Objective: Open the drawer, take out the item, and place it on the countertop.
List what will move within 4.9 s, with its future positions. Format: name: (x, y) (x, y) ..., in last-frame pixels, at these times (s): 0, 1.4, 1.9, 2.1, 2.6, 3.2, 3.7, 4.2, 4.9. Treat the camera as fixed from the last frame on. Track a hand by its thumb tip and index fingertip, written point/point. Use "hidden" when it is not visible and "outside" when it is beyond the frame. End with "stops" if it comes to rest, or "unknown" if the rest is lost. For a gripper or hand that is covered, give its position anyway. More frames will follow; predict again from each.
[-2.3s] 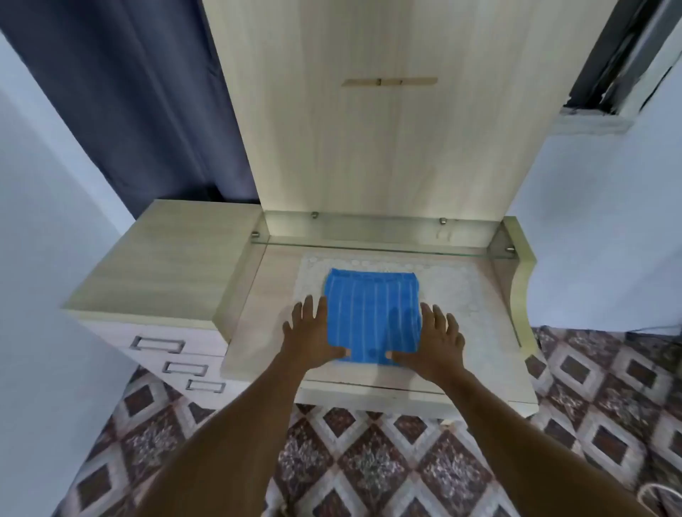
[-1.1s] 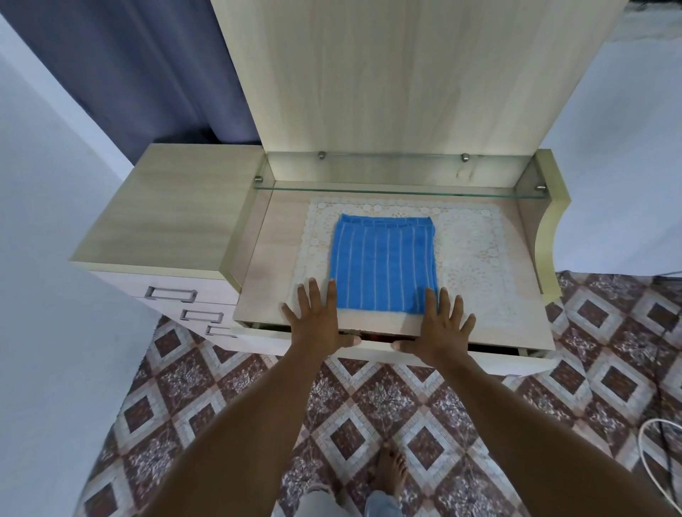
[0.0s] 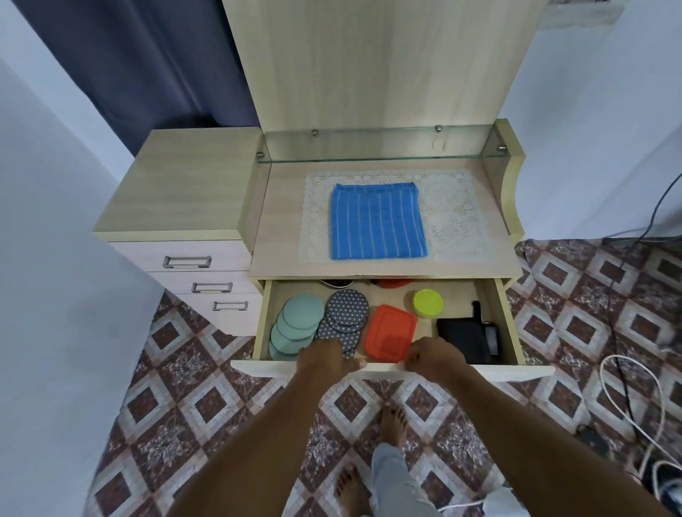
wide wooden drawer: (386, 325) (384, 347) (396, 350) stops
stack of mint green coasters: (296, 325) (296, 325) (296, 325) (296, 325) (296, 367) (294, 367) (288, 375) (285, 378) (285, 381)
stack of gray patterned coasters: (343, 321) (343, 321) (343, 321) (343, 321) (336, 363) (332, 367) (329, 377) (325, 378) (328, 383)
left hand: (367, 361)/(336, 363) (349, 402)/(329, 414) (327, 400)/(324, 405) (314, 384)/(316, 369) (317, 364)/(313, 318) (310, 384)/(312, 340) (304, 403)/(307, 356) (300, 403)/(304, 362) (302, 405)/(305, 366)
right hand: (409, 361)/(411, 363) (412, 410)/(417, 404) (384, 386)/(386, 379) (366, 367)/(366, 359) (342, 355)/(354, 318) (331, 382)/(338, 332) (339, 396)/(337, 349) (327, 397)/(322, 351) (328, 399)/(324, 361)

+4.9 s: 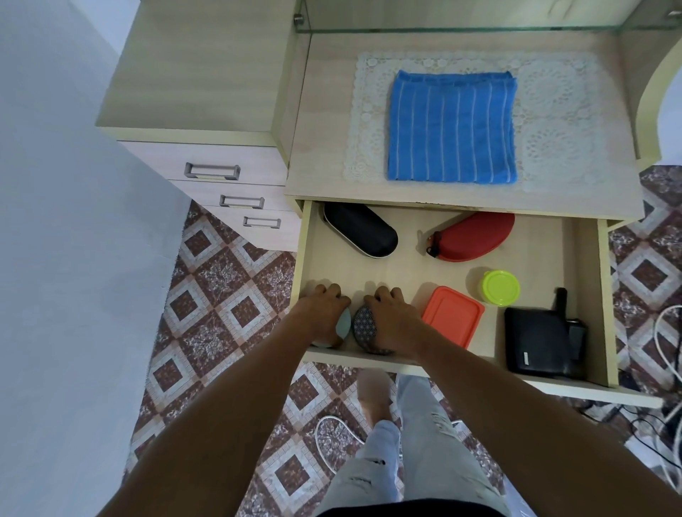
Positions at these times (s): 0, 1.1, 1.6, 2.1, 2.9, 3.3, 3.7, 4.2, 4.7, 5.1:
stack of mint green coasters: (327, 321) (329, 324) (328, 322) (330, 318) (319, 243) (317, 190) (326, 163) (323, 153) stops
stack of gray patterned coasters: (374, 326) (369, 327) (370, 326) (374, 319) (387, 232) (386, 150) (373, 117) (363, 115) (354, 116) (355, 114)
left hand: (342, 343)/(346, 301) (352, 333)/(343, 299) (348, 334)/(340, 300) (347, 332)/(339, 294) (341, 277)/(333, 216) (336, 217)/(328, 162) (347, 184)/(335, 136) (347, 171)/(326, 126) (347, 169)/(325, 124) (352, 173)/(318, 105)
right hand: (370, 339)/(367, 298) (359, 335)/(366, 302) (364, 340)/(367, 303) (360, 335)/(368, 292) (367, 264)/(378, 202) (367, 184)/(375, 122) (359, 148)/(359, 94) (354, 141)/(344, 93) (341, 139)/(336, 96) (353, 143)/(347, 78)

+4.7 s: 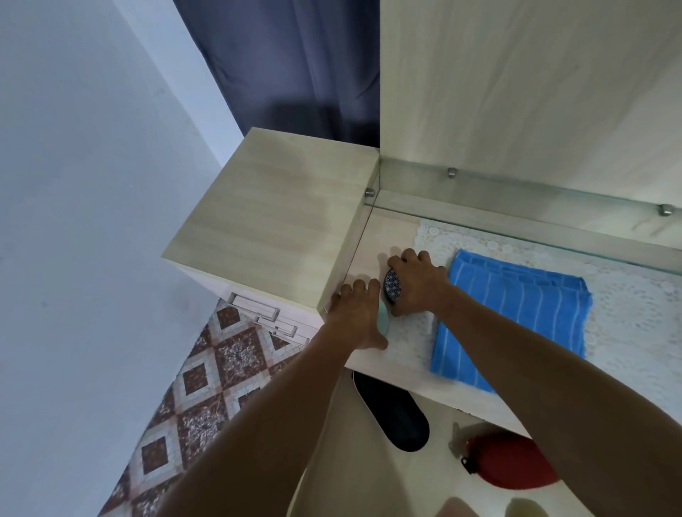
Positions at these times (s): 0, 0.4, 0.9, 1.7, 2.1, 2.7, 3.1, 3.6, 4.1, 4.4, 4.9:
black glasses case: (391, 411) (391, 411) (391, 411) (395, 414) (398, 416) (417, 494) (489, 504) (622, 451) (657, 358) (653, 323) (657, 283)
red glasses case: (514, 460) (514, 460) (514, 460) (513, 459) (499, 458) (491, 508) outside outside outside outside outside
left hand: (386, 345)/(374, 288) (391, 355)/(370, 276) (376, 389)/(360, 351) (408, 401)/(366, 389) (421, 402)/(385, 392) (444, 509)/(420, 477) outside/(492, 475) outside/(612, 422) outside/(649, 320) (660, 382)/(658, 297) (646, 325)/(667, 278)
right hand: (387, 309)/(390, 261) (399, 319)/(405, 254) (455, 385)/(477, 345) (520, 444)/(562, 480) (497, 434)/(532, 455) (480, 498)/(495, 497) outside/(561, 507) outside outside outside outside

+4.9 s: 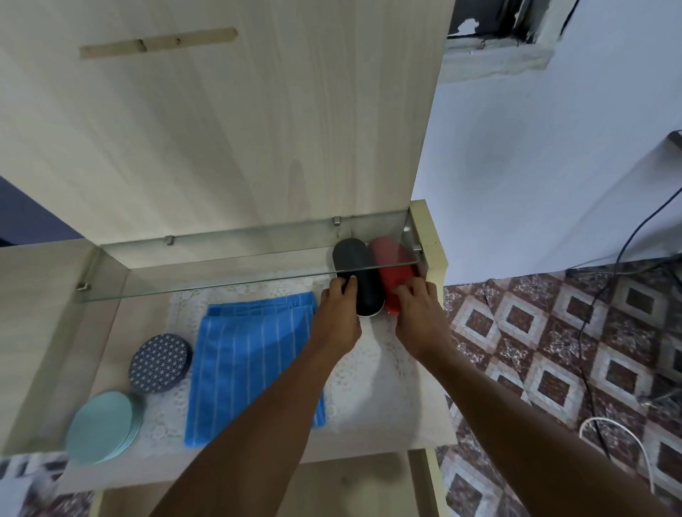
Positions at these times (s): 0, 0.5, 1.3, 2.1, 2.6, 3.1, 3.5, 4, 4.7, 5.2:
orange-lidded rectangular container: outside outside outside outside (338, 448) (369, 352) (368, 342) stops
small round lime container: outside outside outside outside (391, 419) (411, 335) (410, 322) stops
left hand: (352, 315)/(351, 273) (357, 326)/(346, 277) (294, 508)/(306, 489) outside (317, 427)/(304, 428) (348, 334)/(341, 336) (343, 323)/(339, 326) (336, 377)/(328, 375) outside outside
right hand: (406, 313)/(396, 296) (398, 314)/(397, 296) (368, 513)/(365, 504) outside (397, 419)/(409, 412) (423, 336)/(428, 341) (423, 324)/(425, 325) (434, 371)/(439, 384) outside outside

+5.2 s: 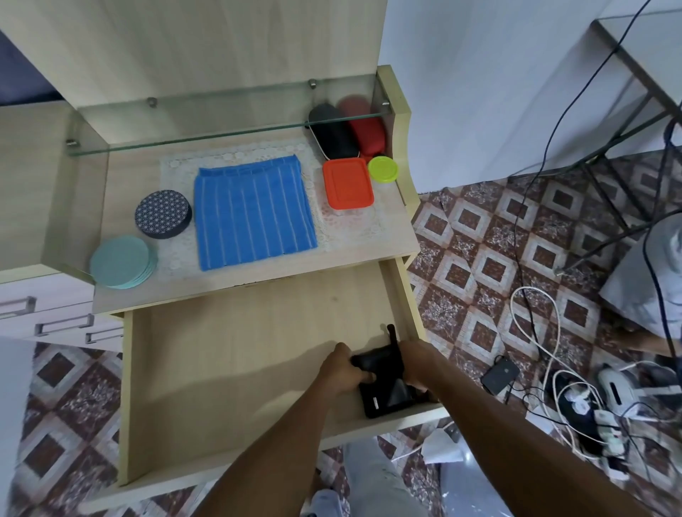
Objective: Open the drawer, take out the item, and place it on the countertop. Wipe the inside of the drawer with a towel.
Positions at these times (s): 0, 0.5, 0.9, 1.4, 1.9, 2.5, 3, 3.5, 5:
blue striped towel: (253, 212) (253, 212) (253, 212) (253, 212) (253, 212) (253, 212) (253, 212) (253, 212) (258, 236)
black wallet: (384, 382) (343, 369) (326, 348) (357, 270) (354, 249) (356, 241) stops
keys with black fob: (416, 378) (386, 368) (376, 342) (407, 250) (400, 212) (390, 208) stops
left hand: (375, 377)/(353, 361) (335, 359)/(321, 344) (312, 344)/(312, 328) (346, 263)/(342, 249) (343, 235)/(337, 228) (343, 223)/(332, 227) (324, 270)/(318, 266) (258, 393)/(258, 386) (219, 285)/(229, 261)
right hand: (405, 371)/(402, 365) (380, 367)/(386, 353) (379, 329)/(376, 336) (412, 233)/(404, 233) (404, 191)/(403, 190) (402, 192)/(402, 196) (399, 246)/(395, 245) (340, 373)/(333, 382) (286, 272)/(278, 256)

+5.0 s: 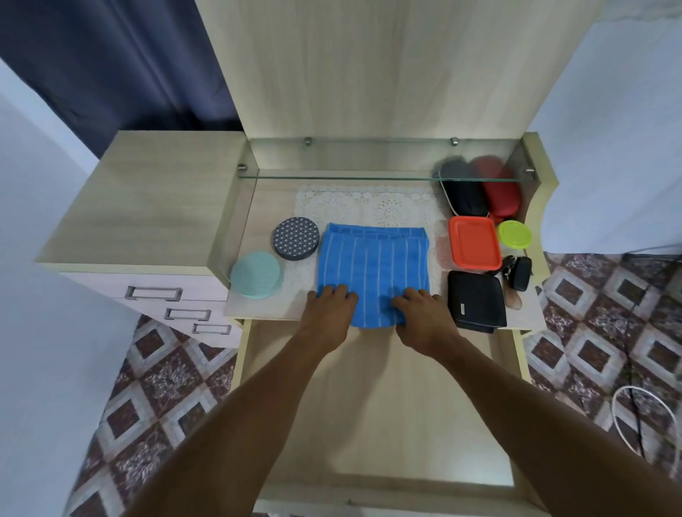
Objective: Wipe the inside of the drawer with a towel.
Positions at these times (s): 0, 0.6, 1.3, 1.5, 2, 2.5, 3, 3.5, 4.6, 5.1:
blue striped towel: (373, 275) (374, 280) (378, 274) (376, 286) (367, 328) (358, 394) (303, 368) (280, 346) (486, 355) (503, 426)
left hand: (336, 317)/(348, 295) (330, 263)/(340, 261) (382, 276)/(365, 249) (386, 312)/(363, 264) (342, 353)/(349, 311) (365, 406)/(365, 379) (314, 397)/(298, 355) (294, 383)/(282, 342) (497, 377)/(496, 334) (509, 452)/(509, 407)
right hand: (401, 320)/(393, 301) (409, 268)/(407, 263) (381, 280)/(394, 238) (385, 326)/(388, 263) (383, 345)/(389, 310) (365, 389)/(353, 391) (403, 378)/(402, 375) (487, 359)/(517, 345) (538, 364)/(521, 361) (535, 427)/(527, 432)

